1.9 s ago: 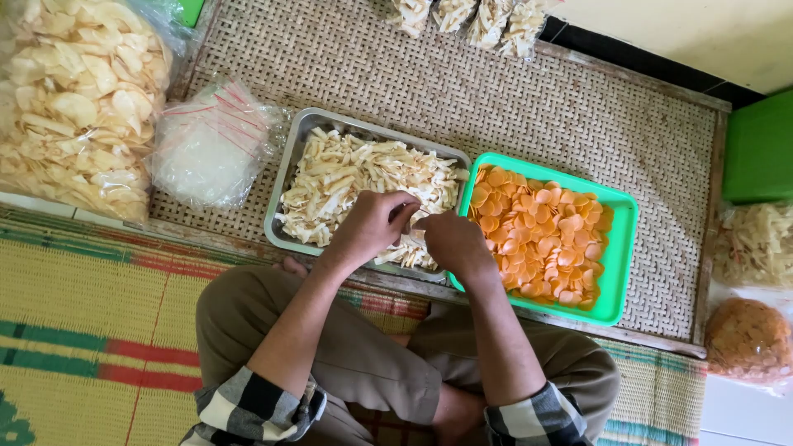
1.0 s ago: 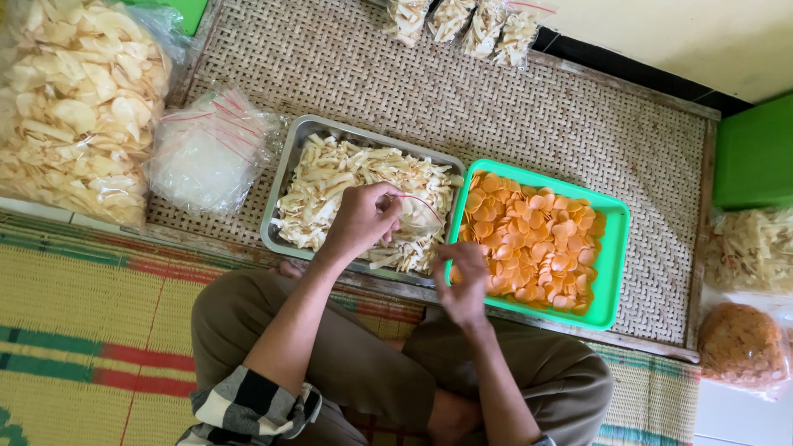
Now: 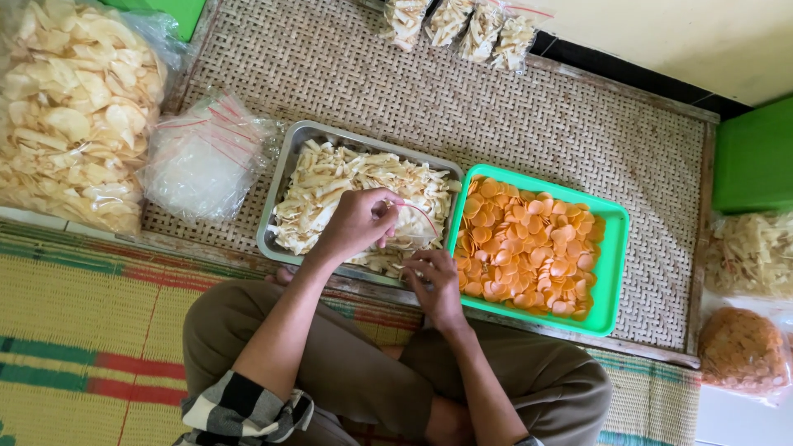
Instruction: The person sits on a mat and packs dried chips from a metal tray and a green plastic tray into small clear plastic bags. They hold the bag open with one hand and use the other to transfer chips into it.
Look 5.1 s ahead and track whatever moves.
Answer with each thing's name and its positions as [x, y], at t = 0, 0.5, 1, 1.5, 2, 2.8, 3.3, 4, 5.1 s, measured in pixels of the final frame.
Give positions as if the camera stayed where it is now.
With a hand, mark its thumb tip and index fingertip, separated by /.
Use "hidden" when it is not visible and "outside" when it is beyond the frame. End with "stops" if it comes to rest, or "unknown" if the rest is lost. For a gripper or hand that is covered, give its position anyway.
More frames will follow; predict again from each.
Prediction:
left hand: [397, 213]/[404, 207] [404, 217]/[409, 215] [406, 216]/[411, 217] [405, 218]/[411, 222] [400, 209]/[397, 212] [381, 218]/[382, 218] [408, 212]/[414, 207] [415, 220]/[420, 215] [417, 222]/[420, 220]
right hand: [404, 269]/[403, 265] [454, 239]/[457, 237] [417, 232]/[417, 233] [419, 267]/[410, 247] [434, 249]/[431, 233] [427, 246]/[428, 243] [437, 242]/[436, 241] [449, 237]/[464, 235] [418, 241]/[420, 252]

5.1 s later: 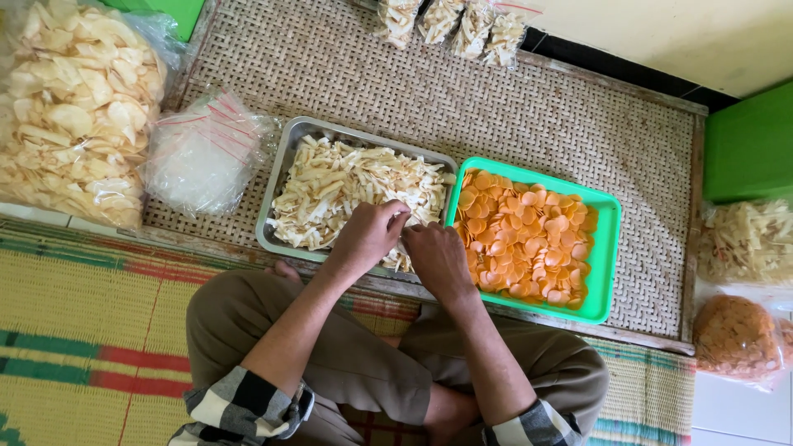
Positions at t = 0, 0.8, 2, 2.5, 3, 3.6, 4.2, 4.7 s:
left hand: [407, 220]/[410, 219] [396, 214]/[402, 210] [387, 223]/[383, 224] [382, 221]/[383, 219] [395, 220]/[399, 215] [399, 213]/[403, 210] [401, 215]/[408, 214] [399, 221]/[406, 220]
right hand: [410, 240]/[412, 251] [422, 223]/[413, 214] [436, 234]/[436, 226] [436, 229]/[437, 232] [450, 227]/[450, 228] [427, 231]/[427, 226] [402, 232]/[406, 233] [410, 232]/[409, 236]

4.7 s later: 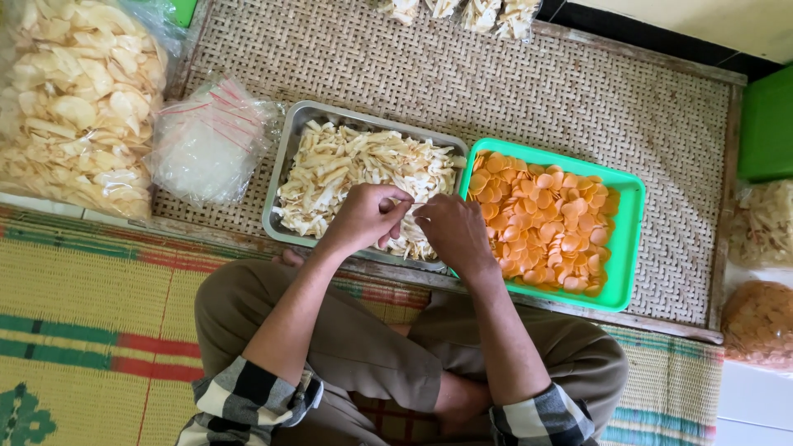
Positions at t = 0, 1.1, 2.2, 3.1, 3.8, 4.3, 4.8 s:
left hand: [407, 208]/[414, 207] [415, 213]/[419, 212] [409, 206]/[409, 179] [402, 208]/[408, 187] [409, 212]/[413, 199] stops
right hand: [419, 220]/[418, 223] [430, 229]/[418, 218] [450, 220]/[448, 220] [442, 220]/[440, 218] [411, 221]/[413, 220] [425, 224]/[418, 215] [425, 221]/[412, 219]

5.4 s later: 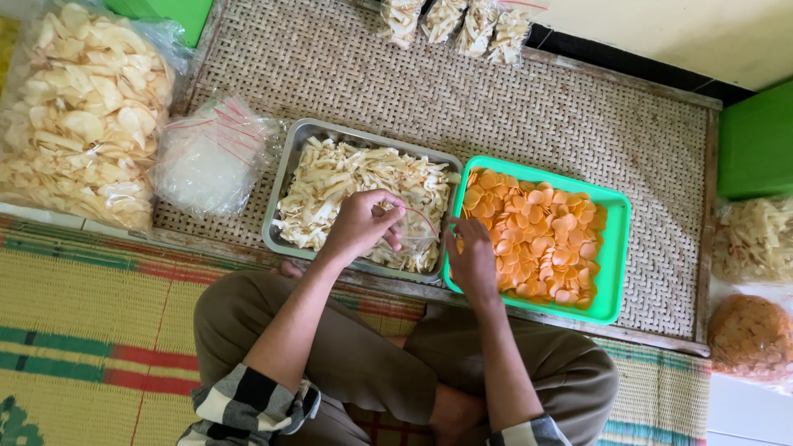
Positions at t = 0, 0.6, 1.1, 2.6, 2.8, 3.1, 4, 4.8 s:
right hand: [448, 232]/[447, 222] [436, 243]/[437, 240] [433, 231]/[435, 228] [417, 229]/[418, 230] [414, 232]/[416, 233] [417, 231]/[415, 233] [439, 253]/[438, 245] [438, 235]/[441, 230]

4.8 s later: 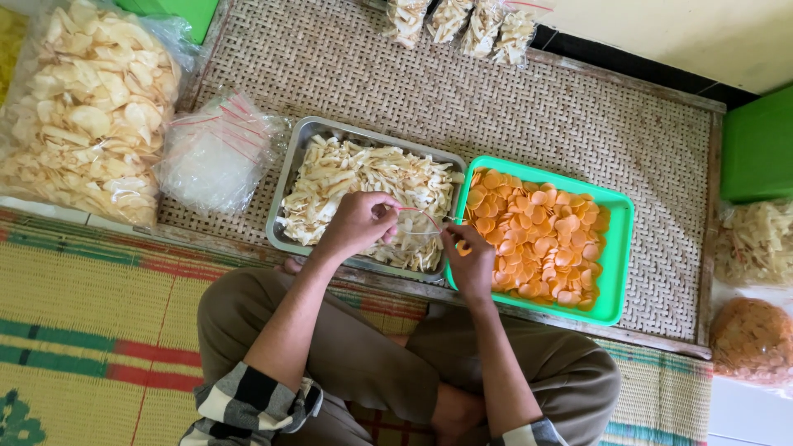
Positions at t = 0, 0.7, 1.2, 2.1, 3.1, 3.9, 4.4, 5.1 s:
left hand: [397, 215]/[402, 216] [405, 217]/[405, 214] [407, 218]/[404, 216] [398, 215]/[395, 213] [416, 218]/[416, 216] [413, 211]/[414, 209] [408, 211]/[409, 208] [396, 200]/[399, 197]
right hand: [442, 234]/[445, 229] [418, 229]/[419, 230] [422, 228]/[420, 230] [429, 244]/[432, 250] [462, 219]/[462, 213] [432, 221]/[428, 209] [464, 219]/[459, 212] [425, 242]/[428, 242]

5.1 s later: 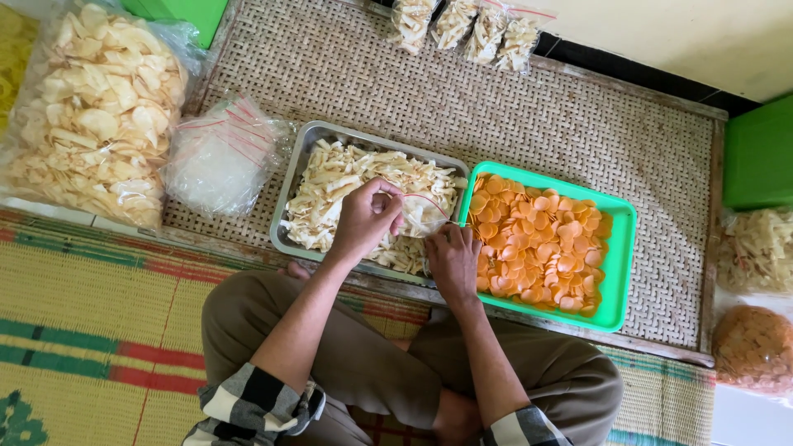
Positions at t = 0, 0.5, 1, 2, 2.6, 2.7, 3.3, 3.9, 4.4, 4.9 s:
left hand: [400, 202]/[404, 200] [398, 201]/[402, 198] [404, 206]/[406, 202] [415, 211]/[416, 208] [429, 220]/[427, 216] [419, 214]/[422, 212] [407, 202]/[415, 195] [413, 208]/[421, 202] stops
right hand: [427, 245]/[431, 245] [432, 248]/[435, 247] [452, 247]/[453, 242] [441, 221]/[435, 217] [433, 234]/[432, 218] [434, 229]/[434, 213] [423, 256]/[415, 242] [443, 249]/[446, 243] [443, 218]/[441, 215] [461, 210]/[457, 205]

